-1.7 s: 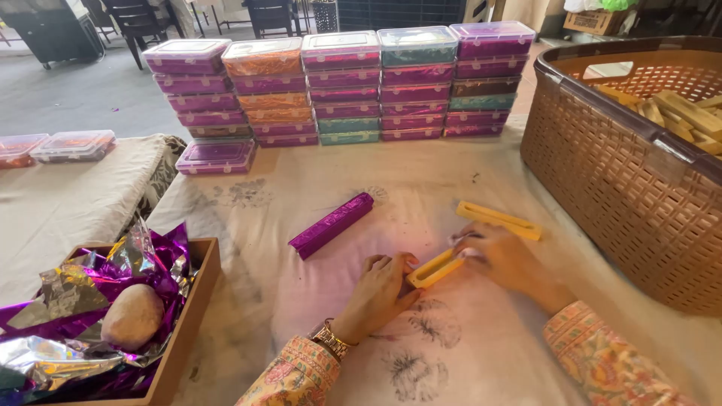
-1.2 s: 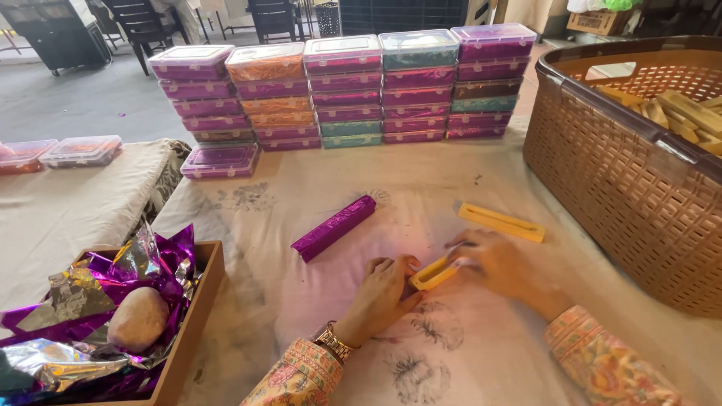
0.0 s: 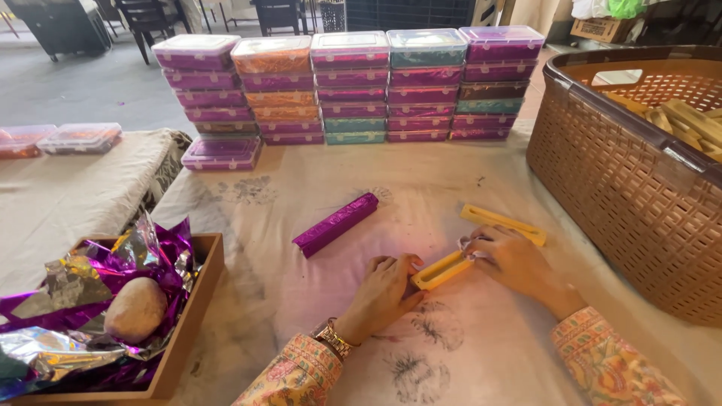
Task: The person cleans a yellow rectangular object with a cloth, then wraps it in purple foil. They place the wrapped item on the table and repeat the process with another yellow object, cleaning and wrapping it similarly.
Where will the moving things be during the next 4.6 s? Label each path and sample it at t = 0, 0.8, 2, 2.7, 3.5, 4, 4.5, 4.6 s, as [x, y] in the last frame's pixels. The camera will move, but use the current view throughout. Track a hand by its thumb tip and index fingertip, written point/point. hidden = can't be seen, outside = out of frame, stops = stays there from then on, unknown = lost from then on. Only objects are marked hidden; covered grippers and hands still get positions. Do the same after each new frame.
small pale pink cloth: [467, 246] [466, 246] [465, 253] [447, 265] [431, 275] [435, 274] [469, 253] [454, 265]
right hand: [476, 262]/[470, 255] [472, 263]/[465, 253] [471, 264]/[464, 254] [455, 278]/[444, 271] [443, 286]/[429, 280] [449, 281]/[436, 278] [474, 262]/[465, 254] [458, 278]/[446, 267]

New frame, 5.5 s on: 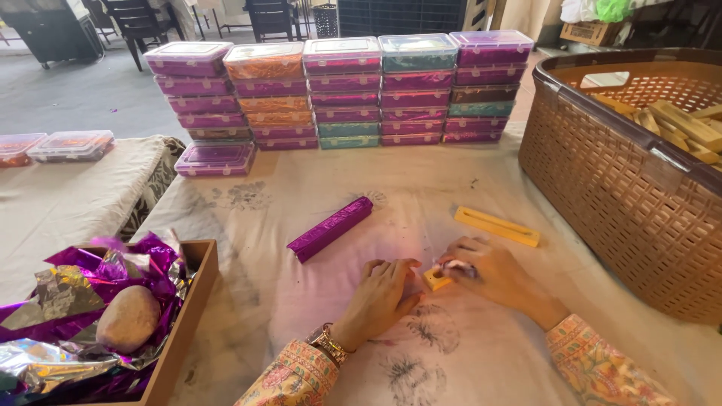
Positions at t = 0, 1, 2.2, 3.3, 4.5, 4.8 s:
yellow slotted wooden block: [450, 270] [445, 275] [433, 259] stops
small pale pink cloth: [451, 267] [453, 266] [426, 259] [417, 274] [418, 269] [469, 243]
left hand: [420, 298]/[418, 265] [423, 300]/[415, 278] [412, 282]/[401, 273] [411, 285]/[401, 273] [416, 284]/[405, 253] [414, 285]/[408, 256]
right hand: [450, 274]/[444, 265] [458, 271]/[451, 265] [436, 274]/[421, 264] [432, 284]/[417, 274] [434, 283]/[417, 279] [473, 245]/[463, 235]

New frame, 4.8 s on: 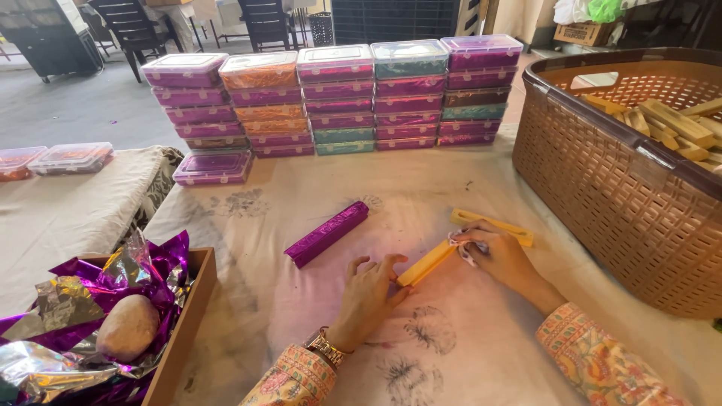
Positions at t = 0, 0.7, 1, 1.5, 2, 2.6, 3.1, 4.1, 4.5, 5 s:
small pale pink cloth: [464, 246] [478, 239] [409, 277] [410, 276] [442, 255] [448, 246] [451, 245] [410, 279] [444, 257] [464, 241]
left hand: [410, 289]/[403, 260] [407, 291]/[410, 278] [405, 289]/[402, 252] stops
right hand: [467, 248]/[458, 238] [486, 246]/[475, 241] [427, 291]/[407, 278] [430, 287]/[411, 277] [451, 268]/[440, 250] [459, 263]/[445, 245] [457, 262]/[442, 249] [427, 295]/[406, 280] [449, 271]/[441, 260] [472, 252]/[460, 242]

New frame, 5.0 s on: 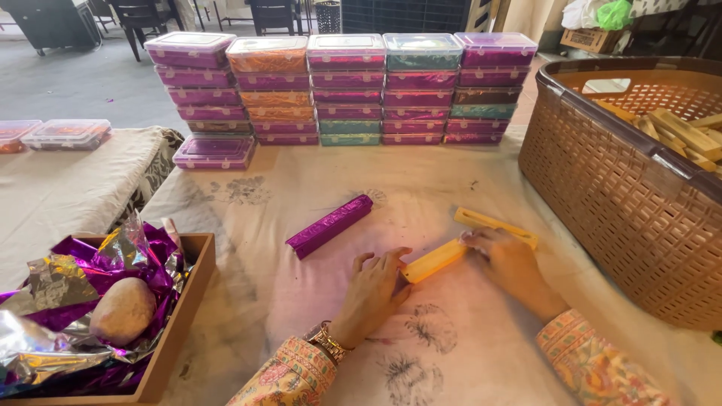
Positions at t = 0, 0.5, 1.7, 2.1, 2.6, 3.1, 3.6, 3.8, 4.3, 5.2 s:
small pale pink cloth: [470, 239] [457, 242] [410, 273] [465, 245] [465, 241] [429, 277] [421, 283] [453, 253] [435, 263] [444, 248]
left hand: [410, 288]/[409, 251] [410, 287]/[408, 250] [402, 277]/[399, 266] [407, 281]/[402, 265] [409, 282]/[404, 253] [421, 296]/[409, 282] [422, 301]/[415, 253] [417, 294]/[411, 252] [416, 294]/[411, 249] [410, 285]/[406, 252]
right hand: [478, 251]/[467, 239] [459, 265]/[447, 252] [432, 286]/[418, 278] [465, 257]/[459, 246] [467, 257]/[457, 245] [434, 285]/[426, 274] [431, 291]/[422, 282] [460, 270]/[450, 265] [445, 280]/[434, 275] [451, 269]/[434, 255]

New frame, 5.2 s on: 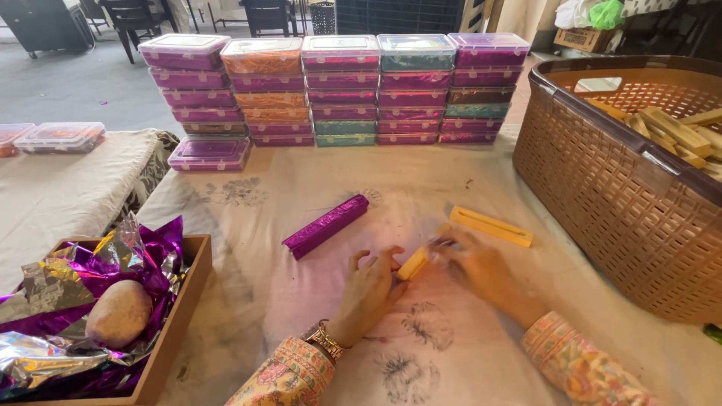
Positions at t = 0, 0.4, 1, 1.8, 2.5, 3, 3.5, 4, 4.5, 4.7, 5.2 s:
yellow slotted wooden block: [422, 256] [425, 263] [432, 264] [434, 265] [429, 266] [434, 264] [427, 262] [433, 257] [430, 248] [425, 251] [428, 255]
small pale pink cloth: [439, 247] [436, 241] [455, 240] [463, 237] [432, 253] [454, 239] [446, 242] [425, 254] [417, 253] [442, 232] [420, 262]
left hand: [405, 284]/[401, 251] [406, 286]/[404, 253] [406, 285]/[404, 253] [409, 282]/[407, 260] [409, 291]/[408, 265] [411, 289]/[403, 262] [407, 276]/[402, 260] [403, 275]/[403, 266] [403, 281]/[399, 263] [402, 282]/[398, 257] [404, 286]/[401, 265]
right hand: [446, 268]/[429, 254] [452, 250]/[438, 235] [466, 250]/[458, 244] [463, 248]/[465, 242] [448, 269]/[443, 258] [467, 253]/[457, 240] [455, 258]/[446, 248] [436, 274]/[424, 265] [432, 273]/[418, 260] [449, 258]/[437, 243] [430, 283]/[421, 272]

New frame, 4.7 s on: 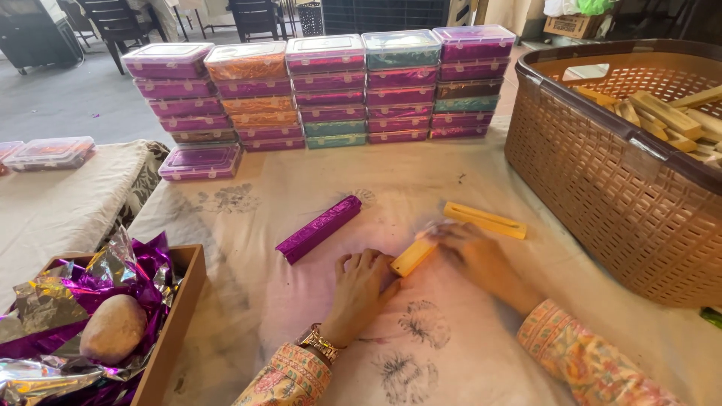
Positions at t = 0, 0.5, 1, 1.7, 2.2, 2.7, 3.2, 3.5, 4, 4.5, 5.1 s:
yellow slotted wooden block: [419, 251] [421, 255] [428, 258] [424, 262] [422, 265] [421, 263] [425, 261] [428, 260] [429, 262] stops
yellow slotted wooden block: [485, 219] [485, 219] [485, 219] [485, 219] [485, 219] [485, 219] [485, 219] [485, 219] [483, 216] [429, 251] [427, 254]
small pale pink cloth: [435, 231] [414, 262] [402, 275] [417, 260] [431, 251] [434, 249] [455, 245] [505, 201] [536, 204] [534, 212] [534, 212]
left hand: [397, 283]/[392, 259] [400, 288]/[396, 266] [400, 292]/[397, 261] [400, 288]/[394, 261] [389, 268]/[391, 265] [401, 287]/[395, 266] [397, 283]/[395, 263] [387, 274]/[388, 253] [390, 268]/[389, 245] [393, 267]/[393, 241] [388, 274]/[380, 239]
right hand: [443, 257]/[430, 242] [425, 283]/[416, 272] [415, 295]/[403, 286] [429, 279]/[411, 266] [446, 260]/[433, 248] [445, 263]/[440, 252] [457, 256]/[450, 250] [506, 215]/[500, 209] [494, 226]/[497, 210] [451, 248]/[443, 241] [454, 268]/[444, 242]

